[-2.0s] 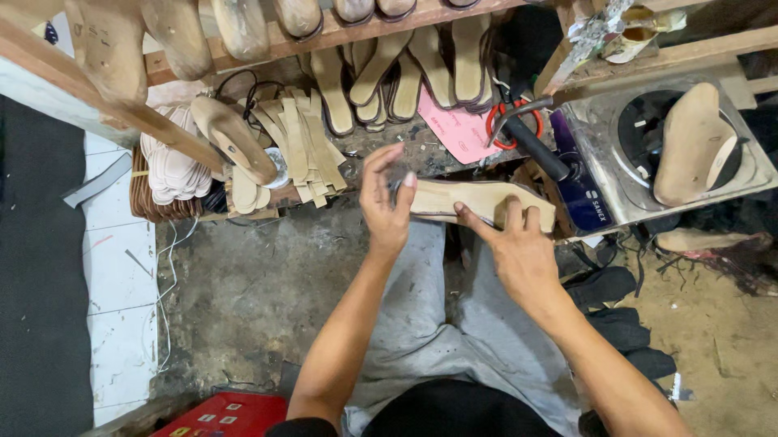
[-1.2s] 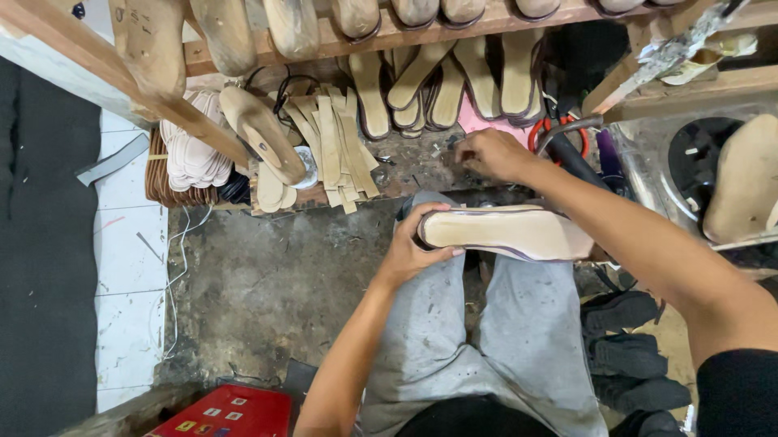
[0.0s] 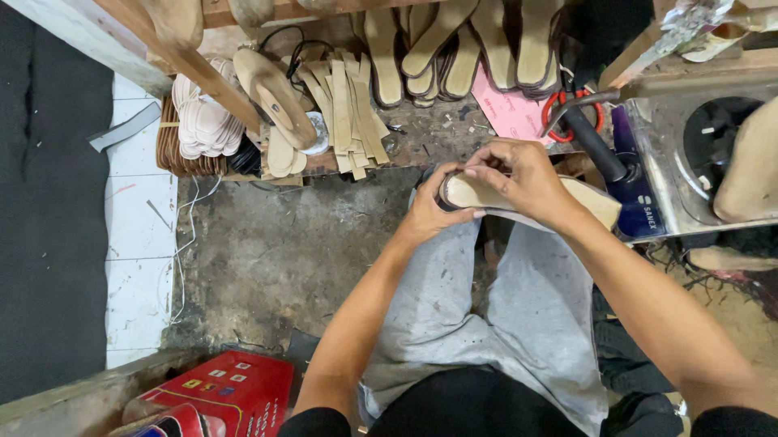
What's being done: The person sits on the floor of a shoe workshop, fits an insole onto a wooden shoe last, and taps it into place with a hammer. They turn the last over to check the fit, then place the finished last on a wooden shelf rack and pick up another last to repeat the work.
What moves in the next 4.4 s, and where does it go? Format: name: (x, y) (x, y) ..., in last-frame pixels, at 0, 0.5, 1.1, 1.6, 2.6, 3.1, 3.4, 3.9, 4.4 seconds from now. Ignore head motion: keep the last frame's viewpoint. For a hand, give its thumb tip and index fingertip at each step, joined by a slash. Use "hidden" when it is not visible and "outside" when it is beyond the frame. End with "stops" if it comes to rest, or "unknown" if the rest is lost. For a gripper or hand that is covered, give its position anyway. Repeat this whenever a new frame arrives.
wooden shoe last with insole attached: (530, 200) (532, 205) (531, 207) (522, 204) (510, 201) (514, 198) (517, 197) (524, 196) (532, 187)
black-handled cobbler's hammer: (588, 135) (588, 135) (588, 135) (575, 131) (528, 182) (525, 178) (520, 188) (613, 113) (580, 132)
left hand: (478, 215)/(464, 167) (477, 218)/(467, 171) (475, 221)/(463, 176) (471, 220)/(462, 175) (469, 218)/(458, 174) (469, 216)/(460, 172) (472, 216)/(462, 172) (466, 215)/(469, 157) (538, 218)/(595, 165)
right hand: (471, 174)/(472, 166) (474, 174)/(478, 171) (463, 185)/(466, 178) (560, 163)/(587, 118) (508, 206)/(511, 174) (512, 202)/(519, 173) (508, 209)/(513, 183) (605, 136)/(618, 129) (601, 137)/(619, 115)

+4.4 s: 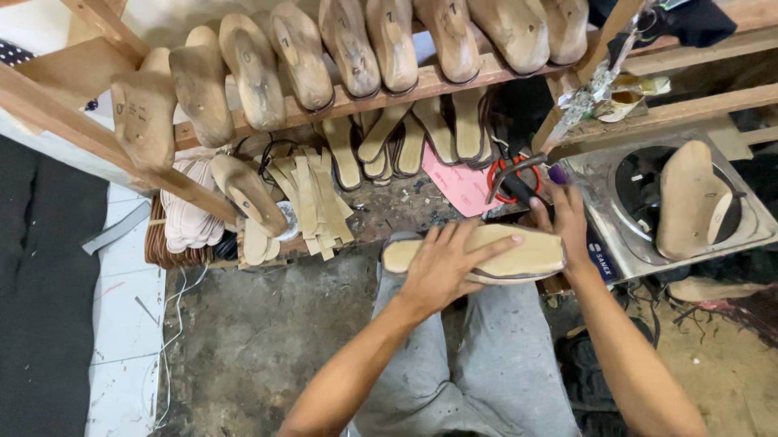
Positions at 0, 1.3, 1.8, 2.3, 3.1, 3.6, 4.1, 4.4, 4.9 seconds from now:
wooden shoe last with insole attached: (479, 252) (756, 148) outside outside stops
pale wooden shoe last: (689, 200) (689, 200) (689, 200) (689, 200) (709, 205) (495, 261) (445, 286) (452, 284) (460, 284)
left hand: (481, 285)/(514, 235) (455, 269)/(433, 221) (426, 282)/(410, 249) (428, 282)/(420, 251) (421, 298)/(413, 269) (338, 270)/(335, 251) (421, 180)/(424, 166) (475, 122)/(453, 111) (398, 112)/(387, 81)
right hand: (531, 202)/(543, 181) (699, 226)/(737, 197) outside outside (710, 214)/(722, 197) (526, 301)/(521, 267) (473, 312)/(471, 271) (484, 309)/(485, 267) (497, 309)/(500, 268)

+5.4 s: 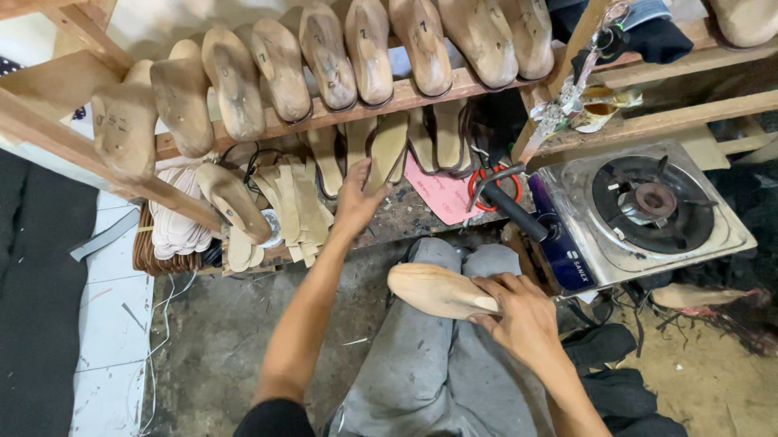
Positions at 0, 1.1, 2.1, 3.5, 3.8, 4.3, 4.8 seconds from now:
pale wooden shoe last: (442, 291) (399, 326) (384, 266) (410, 295) (429, 283) (440, 276) (430, 279)
brown-edged tan insole: (387, 152) (356, 297) hidden (382, 221) (392, 267) (441, 271) (431, 273)
left hand: (387, 186)/(367, 158) (363, 325)/(395, 262) (346, 226)/(390, 207) (349, 261)/(417, 234) (415, 299)/(422, 239) (456, 279)/(494, 265) (421, 268)/(437, 225)
right hand: (474, 320)/(475, 279) (421, 389)/(443, 341) (432, 357)/(441, 295) (452, 386)/(443, 326) (471, 370)/(435, 323) (496, 308)/(500, 276) (478, 305)/(426, 266)

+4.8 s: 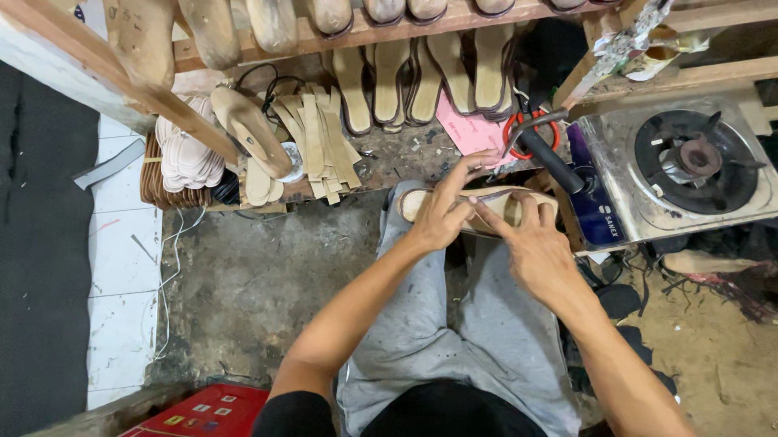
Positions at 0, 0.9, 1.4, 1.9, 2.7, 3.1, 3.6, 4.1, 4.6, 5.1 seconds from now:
pale wooden shoe last: (477, 216) (454, 195) (449, 191) (458, 193) (476, 204) (477, 205) (476, 206) (476, 205) (477, 206) (473, 200)
brown-edged tan insole: (477, 211) (454, 211) (450, 208) (459, 210) (477, 212) stops
left hand: (468, 204)/(490, 159) (417, 234)/(410, 191) (406, 235)/(399, 193) (413, 236)/(407, 193) (430, 233)/(425, 190) stops
right hand: (520, 247)/(471, 204) (511, 223)/(460, 207) (471, 170)/(467, 165) (462, 157)/(461, 152) (441, 200)/(426, 189) (432, 208)/(425, 194) (428, 192)/(428, 188) (428, 192)/(428, 186) (426, 197)/(425, 191) (480, 151)/(485, 134)

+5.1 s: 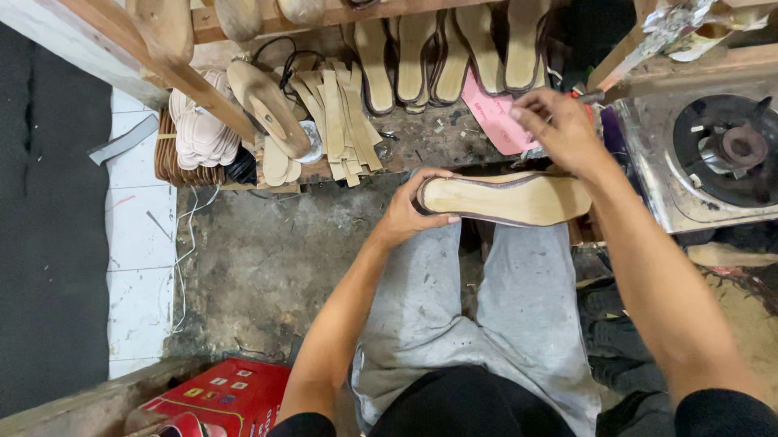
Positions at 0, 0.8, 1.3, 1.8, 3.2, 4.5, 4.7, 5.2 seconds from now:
pale wooden shoe last: (504, 186) (502, 188) (511, 190) (511, 191) (564, 199) outside outside hidden
brown-edged tan insole: (504, 202) (502, 200) (511, 196) (511, 196) (542, 140) hidden hidden hidden
black-handled cobbler's hammer: (588, 121) (534, 182) (504, 190) (497, 188) (577, 135) stops
left hand: (453, 221)/(448, 175) (458, 219)/(454, 175) (456, 218)/(451, 174) (457, 218)/(451, 175) (595, 216)/(615, 163) (472, 224)/(476, 191) (476, 222)/(480, 191) (495, 232)/(497, 215)
right hand: (513, 133)/(519, 115) (517, 205)/(520, 203) (501, 211)/(503, 190) (495, 212)/(499, 192) (613, 308)/(579, 242) outside outside (553, 184)/(574, 150)

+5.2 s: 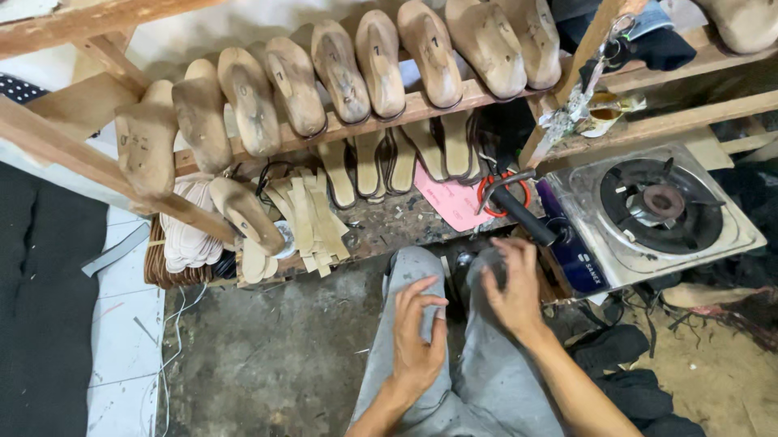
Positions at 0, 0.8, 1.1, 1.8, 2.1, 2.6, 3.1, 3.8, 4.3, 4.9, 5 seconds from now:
tan wooden shoe last: (247, 215) (247, 215) (247, 215) (253, 231) (412, 267) (542, 310) (553, 314) (482, 315) (436, 311) (436, 325) (435, 318)
brown and tan insole: hidden hidden hidden hidden hidden hidden hidden (400, 293) (392, 293) (396, 273) hidden
left hand: (440, 319)/(439, 304) outside (265, 218)/(219, 204) (252, 251)/(238, 234) (403, 335)/(390, 295) (468, 138)/(459, 134) (460, 130)/(455, 129) (362, 279)/(397, 249) (387, 312)/(433, 276) (428, 346)/(444, 286) (424, 334)/(444, 282)
right hand: (491, 265)/(500, 235) (482, 279)/(490, 249) (484, 278)/(491, 251) (493, 272)/(501, 244) (448, 308)/(455, 261) (547, 330)/(531, 289) (560, 331)/(536, 293) (480, 355)/(486, 317) (436, 374)/(458, 320) (435, 383)/(460, 334) (436, 379)/(460, 326)

